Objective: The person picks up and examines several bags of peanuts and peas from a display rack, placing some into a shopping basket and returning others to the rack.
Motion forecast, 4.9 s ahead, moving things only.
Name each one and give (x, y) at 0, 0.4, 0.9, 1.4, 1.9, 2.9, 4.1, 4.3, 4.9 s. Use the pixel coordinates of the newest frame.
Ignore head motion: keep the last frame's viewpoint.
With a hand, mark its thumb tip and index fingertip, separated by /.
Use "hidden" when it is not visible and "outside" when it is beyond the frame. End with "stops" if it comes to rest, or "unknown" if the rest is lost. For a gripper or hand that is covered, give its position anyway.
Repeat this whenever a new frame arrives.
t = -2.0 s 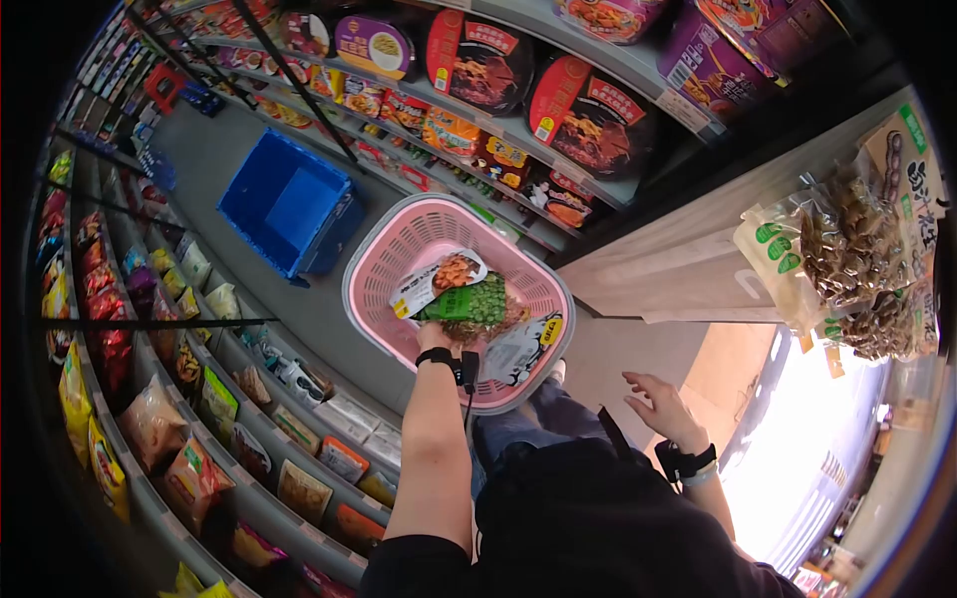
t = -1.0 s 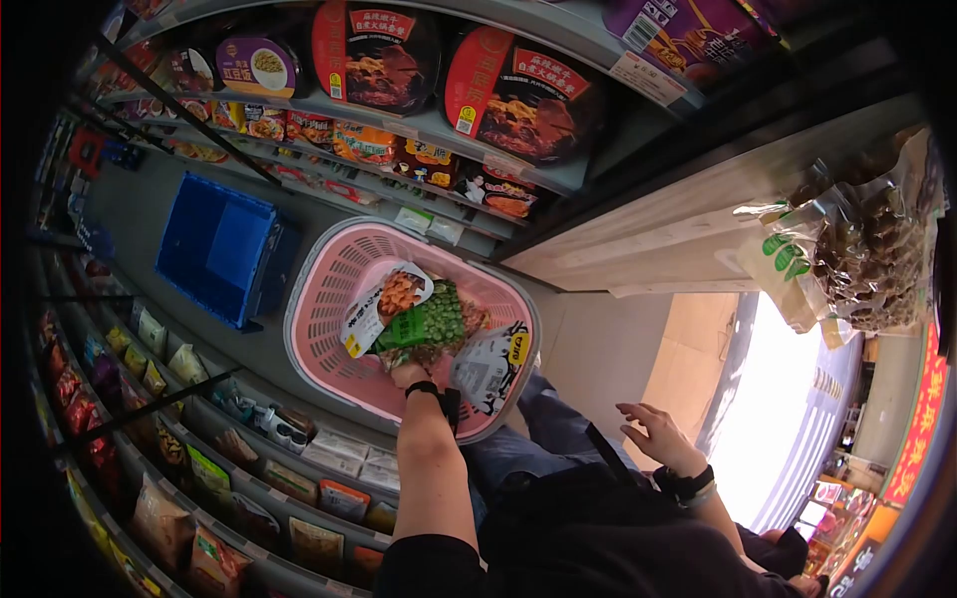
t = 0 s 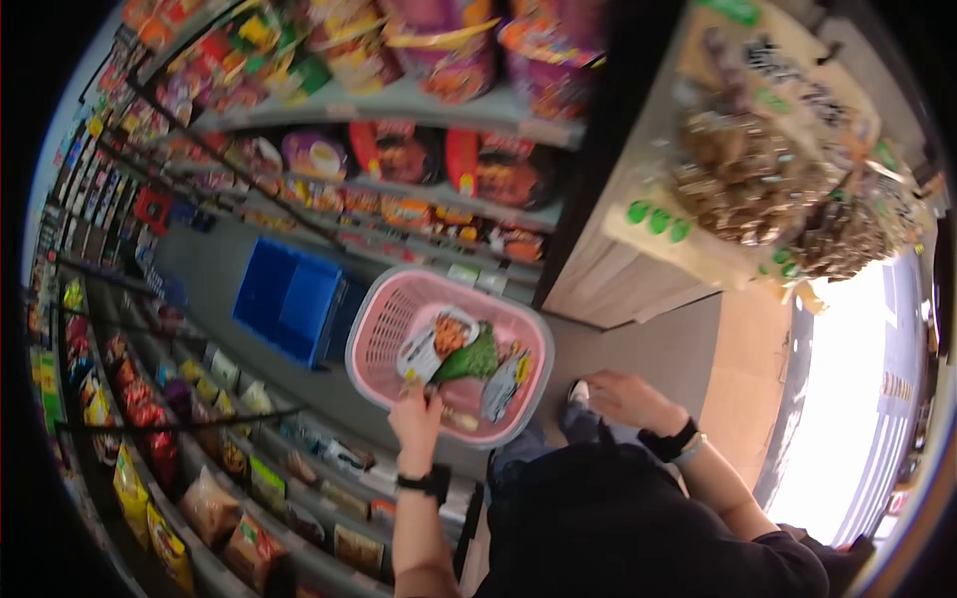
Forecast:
clear and cream braised peanut bag: (443, 408) (591, 421) (777, 381) (664, 391) (509, 352) (509, 362) (699, 266) (703, 270) (574, 246)
clear and cream braised peanut bag: (740, 164) (740, 164) (740, 164) (740, 164) (740, 164) (744, 157) (816, 232) (811, 231) (770, 195)
left hand: (437, 397)/(427, 398) (579, 481)/(585, 467) (719, 355)/(723, 318) (643, 421)/(645, 359) (501, 403)/(471, 336) (493, 393)/(484, 363) (691, 289)/(689, 255) (691, 293)/(688, 258) (596, 310)/(587, 269)
right hand: (594, 404)/(586, 377) (581, 446)/(566, 402) (790, 398)/(792, 357) (693, 429)/(692, 367) (740, 302)/(726, 270) (724, 280)/(709, 232) (795, 380)/(803, 336) (786, 378)/(799, 334) (795, 325)/(760, 294)

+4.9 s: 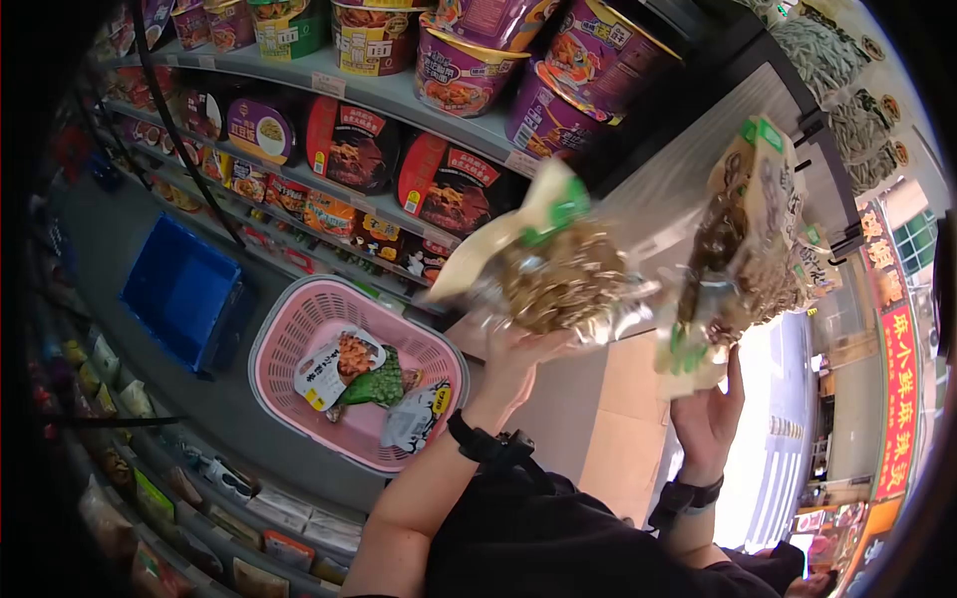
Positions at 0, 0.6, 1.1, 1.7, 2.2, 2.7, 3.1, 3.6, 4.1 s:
clear and cream braised peanut bag: (550, 277) (444, 312) (510, 357) (453, 361) (512, 352) (655, 309) (661, 289) (660, 279) (655, 270)
clear and cream braised peanut bag: (733, 254) (710, 216) (710, 216) (711, 216) (736, 258) (758, 272) (754, 267) stops
left hand: (567, 336)/(558, 299) (470, 359)/(493, 326) (463, 379)/(426, 319) (450, 383)/(442, 356) (498, 363)/(497, 341) (639, 319)/(629, 310) (653, 298)/(642, 294) (651, 282)/(639, 279) (643, 270)/(627, 270)
right hand: (735, 350)/(708, 328) (557, 340)/(549, 306) (575, 352)/(562, 344) (678, 297)/(642, 260) (724, 335)/(690, 306) (761, 363)/(727, 345) (759, 361)/(725, 339) (754, 358)/(717, 340) (754, 352)/(720, 340)

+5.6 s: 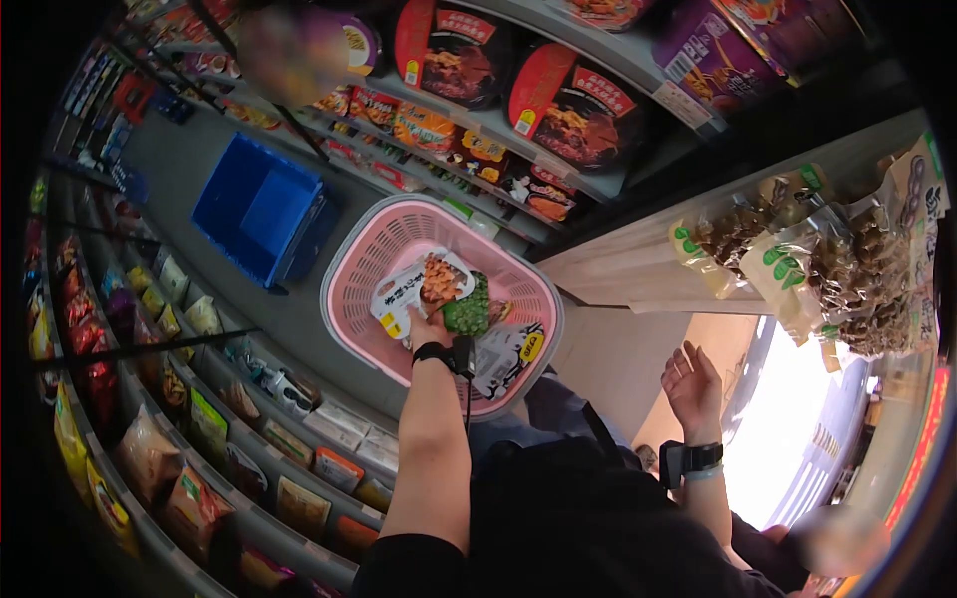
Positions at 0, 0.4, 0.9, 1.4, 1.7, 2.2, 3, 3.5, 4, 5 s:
white spicy peanut bag: (423, 292) (422, 283) (574, 376) (672, 368) (677, 357) (725, 370) (784, 349) (773, 347) (768, 347) (734, 305)
clear and cream braised peanut bag: (867, 326) (867, 326) (867, 326) (867, 326) (881, 314) (859, 367) (868, 364) (870, 360) (873, 362) (870, 308)
left hand: (422, 309)/(419, 302) (408, 297)/(404, 284) (513, 374)/(522, 332) (664, 384)/(658, 380) (671, 363)/(662, 372) (726, 377)/(716, 369) (779, 356)/(771, 351) (768, 350)/(764, 343) (765, 345)/(759, 340) (458, 311)/(456, 313)
right hand: (701, 352)/(689, 344) (661, 361)/(657, 344) (617, 417)/(619, 351) (778, 385)/(771, 356) (805, 351)/(798, 331) (808, 395)/(801, 384) (808, 404)/(801, 393) (807, 405)/(799, 392) (807, 404)/(799, 391) (770, 341)/(763, 327)

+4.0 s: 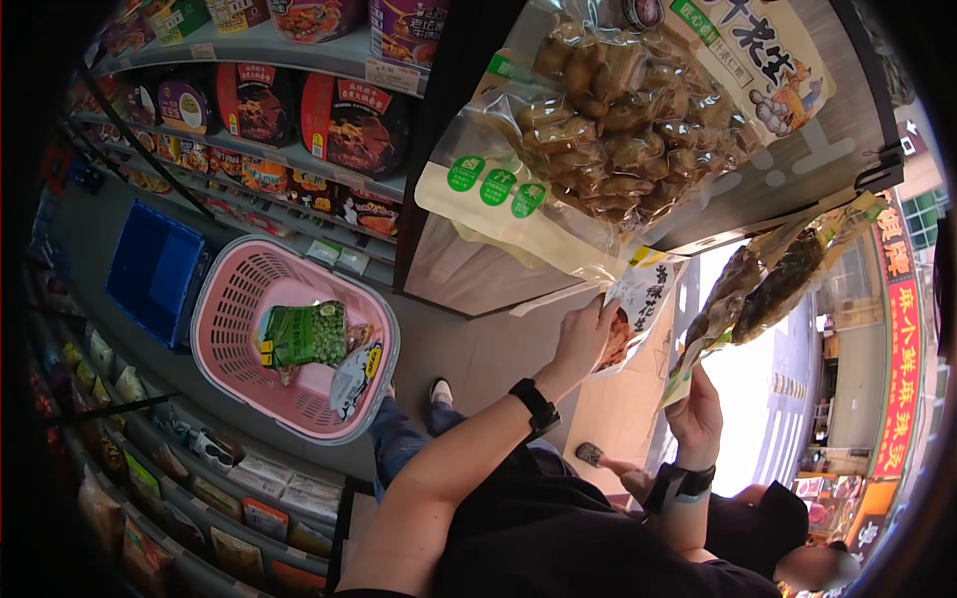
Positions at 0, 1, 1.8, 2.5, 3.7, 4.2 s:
white spicy peanut bag: (634, 309) (580, 274) stops
white and brown sunflower seed bag: (354, 380) (354, 380) (356, 370) (565, 438) (651, 456) (628, 430)
clear and cream braised peanut bag: (770, 284) (759, 226) stops
left hand: (616, 306)/(611, 303) (305, 337)/(306, 340) (334, 386)/(335, 379) (574, 422)/(574, 400) (624, 446)/(632, 429) (671, 419)/(723, 391)
right hand: (698, 360)/(680, 348) (627, 301)/(614, 288) (508, 381)/(509, 362) (581, 452)/(567, 432) (676, 516)/(669, 503) (660, 455)/(652, 439)

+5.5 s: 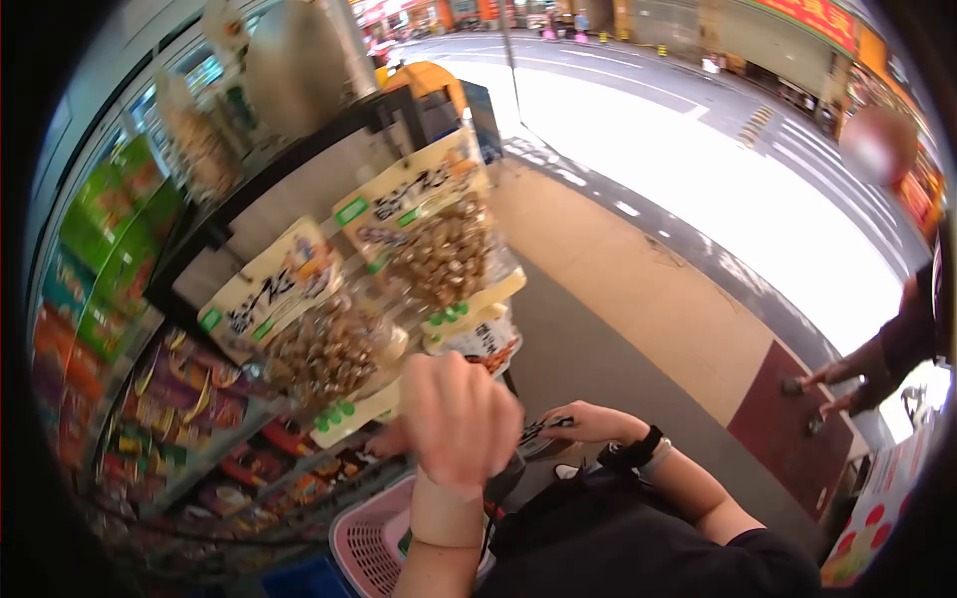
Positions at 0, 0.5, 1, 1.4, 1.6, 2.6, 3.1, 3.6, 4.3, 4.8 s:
clear and cream braised peanut bag: hidden hidden (393, 408) (397, 390) (395, 388) (393, 379) (411, 365) (416, 400) (398, 386) (398, 386)
white and brown sunflower seed bag: (535, 438) (444, 464) (404, 522) (400, 476) (402, 458) (360, 530) (394, 543) (360, 551) (446, 531) (441, 524)
clear and cream braised peanut bag: (307, 341) (307, 341) (307, 341) (307, 341) (307, 341) (307, 341) (307, 341) (303, 356) (315, 386) (315, 386)
left hand: (415, 421)/(446, 460) (435, 477)/(425, 468) (400, 530)/(400, 524) (414, 464)/(422, 465) (413, 435)/(423, 437) (365, 540)/(369, 534) (386, 554)/(390, 553) (343, 436)/(344, 425) (434, 554)/(435, 565) (437, 535)/(434, 535)
right hand: (545, 433)/(543, 428) (458, 432)/(448, 434) (413, 396)/(407, 391) (447, 403)/(440, 401) (447, 403)/(440, 407) (431, 395)/(426, 396) (449, 390)/(443, 392) (436, 393)/(431, 388) (517, 410)/(519, 412) (506, 428)/(506, 429)

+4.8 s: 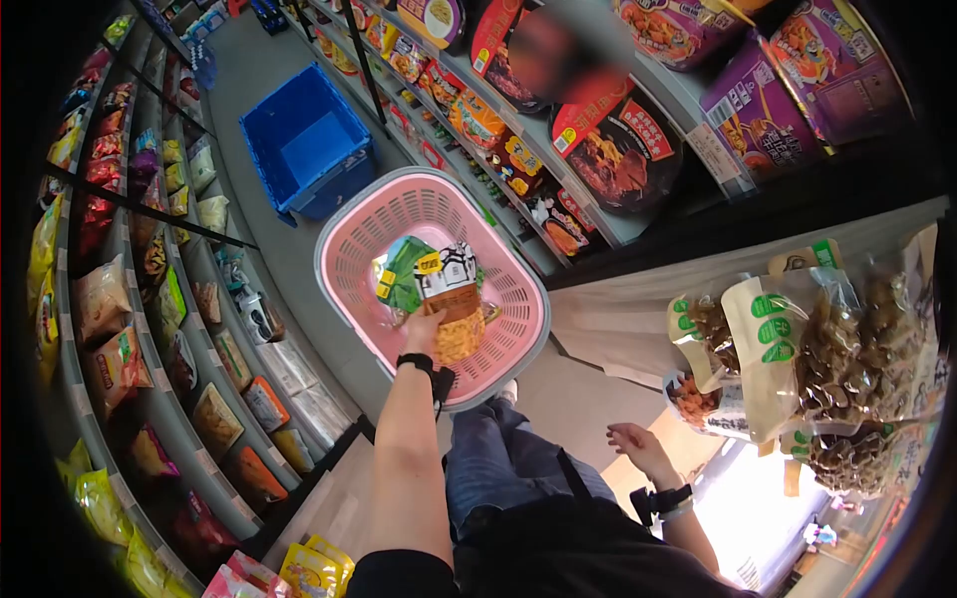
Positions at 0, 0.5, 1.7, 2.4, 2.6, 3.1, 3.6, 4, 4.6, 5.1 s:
clear and cream braised peanut bag: (706, 329) (706, 329) (732, 383) (774, 419) (772, 421) (778, 419) (780, 413) (777, 412) (776, 410) (786, 412)
white and brown sunflower seed bag: (452, 302) (465, 322) (613, 399) (645, 361) (639, 368) (618, 380) (609, 374) (599, 369) (609, 367) (618, 357)
left hand: (441, 310)/(439, 303) (446, 373)/(445, 339) (630, 384)/(629, 371) (699, 338)/(695, 327) (716, 333)/(713, 322) (718, 331)/(719, 317) (725, 338)/(716, 325) (717, 339)/(719, 336) (744, 350)/(723, 332) (738, 351)/(729, 336)
right hand: (617, 435)/(610, 428) (538, 384)/(541, 338) (715, 440)/(704, 426) (743, 474)/(733, 482) (744, 483)/(723, 479) (738, 476)/(735, 485) (735, 472)/(734, 483) (743, 475)/(717, 468) (743, 472)/(716, 466) (739, 467)/(737, 481)

